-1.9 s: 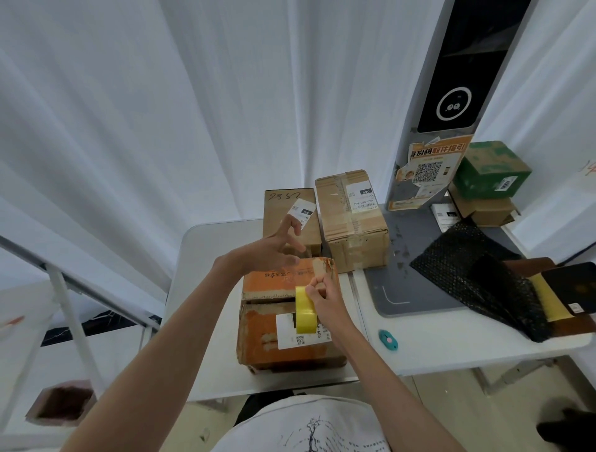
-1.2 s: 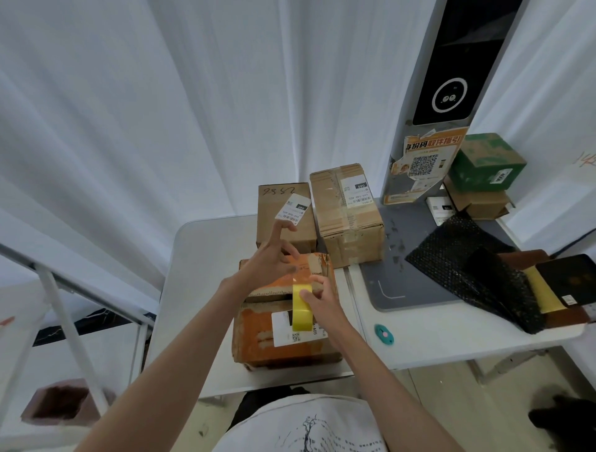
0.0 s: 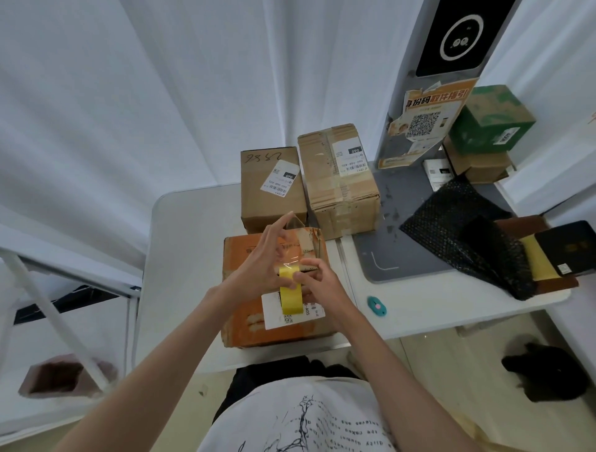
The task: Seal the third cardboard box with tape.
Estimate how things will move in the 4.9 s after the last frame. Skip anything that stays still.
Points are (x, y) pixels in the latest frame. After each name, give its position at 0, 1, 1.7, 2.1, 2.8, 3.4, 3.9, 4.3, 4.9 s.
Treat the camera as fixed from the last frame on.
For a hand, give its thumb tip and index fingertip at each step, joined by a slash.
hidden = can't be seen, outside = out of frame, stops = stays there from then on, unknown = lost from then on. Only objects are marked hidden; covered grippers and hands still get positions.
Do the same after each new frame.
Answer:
small teal cutter: (376, 306) (372, 295) (315, 254) (310, 260) (309, 256) (293, 257) (288, 260) stops
left hand: (302, 281)/(294, 214) (298, 276)/(292, 210) (305, 268)/(288, 205) (299, 265)/(280, 207) (301, 277)/(278, 210) (300, 272)/(277, 210) (302, 271)/(280, 208) stops
right hand: (295, 271)/(299, 261) (372, 299)/(378, 298) (307, 253)/(305, 250) (303, 256)/(299, 255) (313, 255)/(307, 252) (294, 261)/(284, 247) (288, 263)/(281, 253) stops

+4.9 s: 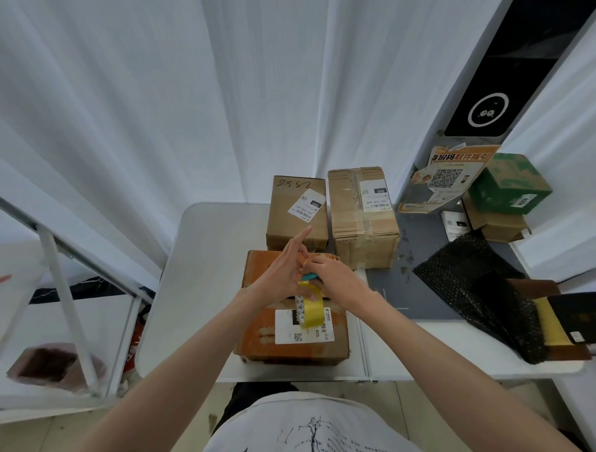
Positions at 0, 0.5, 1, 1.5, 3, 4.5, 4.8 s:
small teal cutter: (310, 277) (316, 276) (317, 275) (320, 275) (366, 327) stops
strip of clear tape: hidden hidden hidden hidden (312, 254) (288, 255) (272, 314)
left hand: (321, 293)/(311, 228) (321, 292)/(313, 228) (321, 292)/(313, 228) (322, 294)/(315, 228) (326, 299)/(311, 233) (291, 260)/(284, 237) (295, 256)/(304, 269)
right hand: (306, 283)/(298, 269) (312, 281)/(305, 272) (314, 281)/(306, 271) (318, 279)/(310, 269) (309, 294)/(320, 285) (310, 293)/(315, 283) (310, 294)/(315, 283)

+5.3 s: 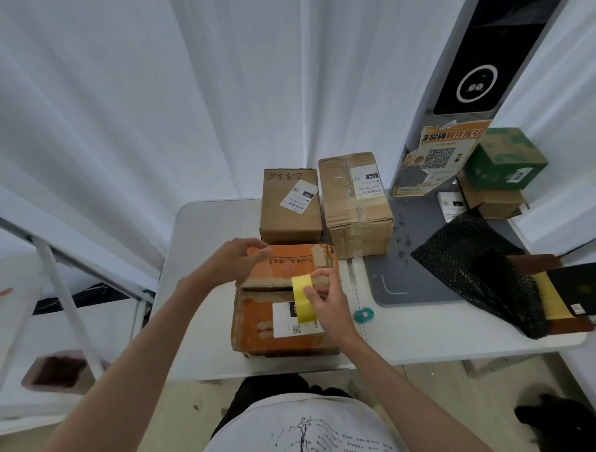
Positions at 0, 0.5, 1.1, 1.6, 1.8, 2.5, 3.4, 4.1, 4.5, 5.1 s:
yellow tape roll: (304, 298) (304, 286) (306, 282) (308, 278) (322, 273) (323, 259) (382, 293) (408, 327) stops
strip of clear tape: hidden hidden hidden hidden hidden hidden (344, 251) (342, 241) (338, 228) (324, 244)
left hand: (271, 248)/(272, 250) (305, 282)/(304, 254) (300, 260)/(298, 260) (298, 259)/(296, 260) (306, 264)/(306, 264) (311, 255)/(303, 260) (365, 258)/(346, 246) (359, 243)/(359, 234) (348, 228)/(344, 218) (326, 238)/(325, 224)
right hand: (306, 285)/(311, 274) (302, 281)/(313, 266) (303, 280)/(313, 263) (300, 289)/(312, 262) (318, 273)/(324, 255) (315, 269)/(317, 262) (377, 296)/(395, 277) (398, 323)/(408, 314) (372, 242)/(365, 245) (333, 255)/(332, 252)

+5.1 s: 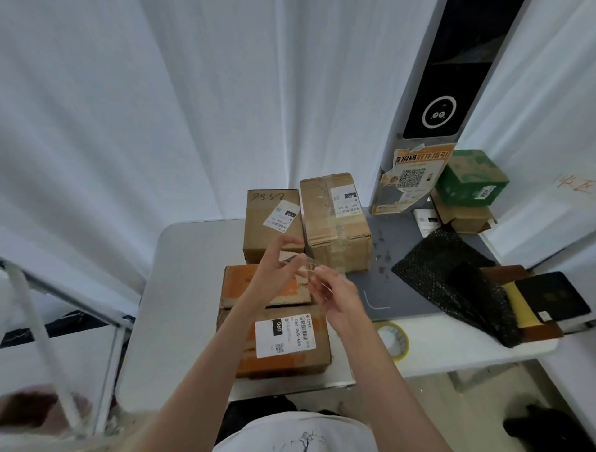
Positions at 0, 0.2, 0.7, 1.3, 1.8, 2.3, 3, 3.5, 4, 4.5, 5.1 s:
strip of clear tape: (304, 261) (314, 260) (307, 265) (321, 266) (348, 287) (357, 273) (329, 250) (328, 246) (335, 242) (340, 246) (338, 242)
left hand: (305, 255)/(304, 242) (299, 248)/(294, 235) (293, 259)/(295, 259) (304, 252)/(305, 251) (307, 262)/(307, 272) (313, 293)/(322, 274) (290, 267)/(297, 249) (284, 246)/(283, 238) (284, 246)/(284, 239) (287, 257)/(288, 251) (300, 280)/(304, 267)
right hand: (313, 272)/(312, 269) (321, 267)/(324, 264) (322, 270)/(327, 263) (338, 282)/(339, 281) (359, 301)/(364, 298) (338, 289)/(357, 276) (305, 273)/(329, 247) (295, 278)/(325, 246) (307, 273)/(333, 240) (312, 278)/(338, 244) (318, 262)/(339, 242)

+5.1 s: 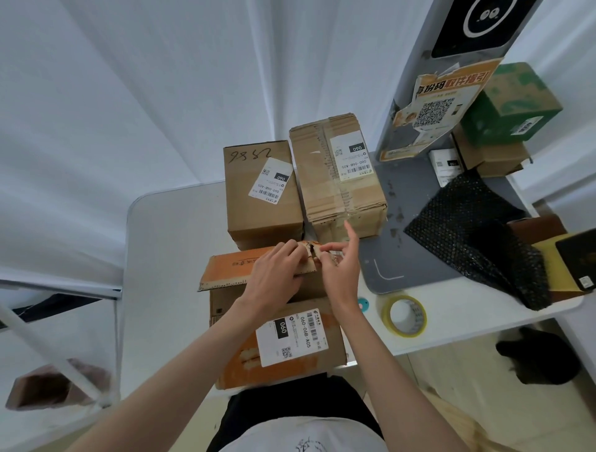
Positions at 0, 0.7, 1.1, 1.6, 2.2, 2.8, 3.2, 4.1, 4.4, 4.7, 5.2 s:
strip of clear tape: (346, 222) (348, 228) (348, 227) (328, 222) (328, 223) (313, 218) (306, 220) (306, 226) (306, 227) (310, 215) (327, 229)
left hand: (303, 274)/(306, 258) (309, 275)/(309, 262) (314, 269)/(314, 263) (318, 280)/(315, 273) (318, 279)/(314, 268) (317, 279)/(315, 268) (317, 278)/(315, 268) (317, 277)/(313, 267) (316, 278)/(314, 269) (317, 282)/(315, 269) (321, 294)/(316, 278)
right hand: (323, 249)/(348, 221) (322, 253)/(348, 226) (328, 252)/(351, 225) (331, 220)/(332, 217) (339, 220)/(333, 213) (324, 225)/(317, 212) (316, 233)/(312, 216) (313, 239)/(311, 224) (314, 239)/(311, 223) (314, 226)/(315, 210) (328, 240)/(328, 226)

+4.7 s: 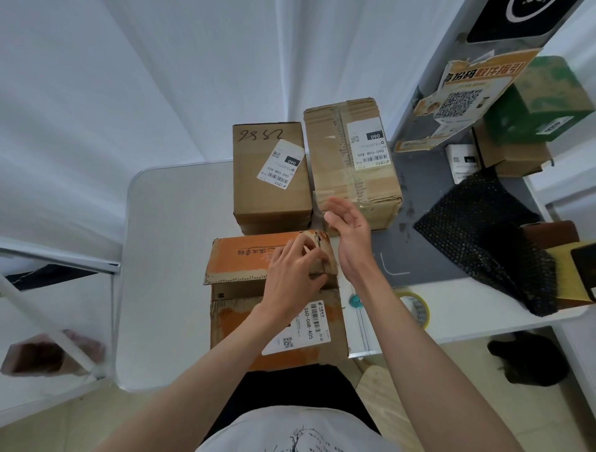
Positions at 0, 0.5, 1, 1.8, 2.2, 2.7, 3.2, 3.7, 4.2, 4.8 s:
strip of clear tape: (322, 203) (339, 220) (322, 222) (321, 236) (324, 237) (326, 230) (324, 221) (335, 213) (329, 202) (332, 213)
left hand: (324, 273)/(323, 260) (327, 285)/(323, 270) (313, 221)/(326, 247) (316, 232)/(318, 233) (317, 226)/(316, 231) (322, 215)/(314, 219) (311, 210)/(321, 228) (328, 230)/(316, 229) (320, 221)/(309, 225) (326, 232)/(315, 233)
right hand: (326, 215)/(328, 198) (339, 231)/(340, 216) (336, 224)/(332, 219) (328, 246)/(332, 246) (331, 257)/(332, 251) (336, 247)/(332, 241) (339, 229)/(339, 220) (346, 215)/(345, 195) (338, 215)/(338, 193) (334, 222)/(339, 201)

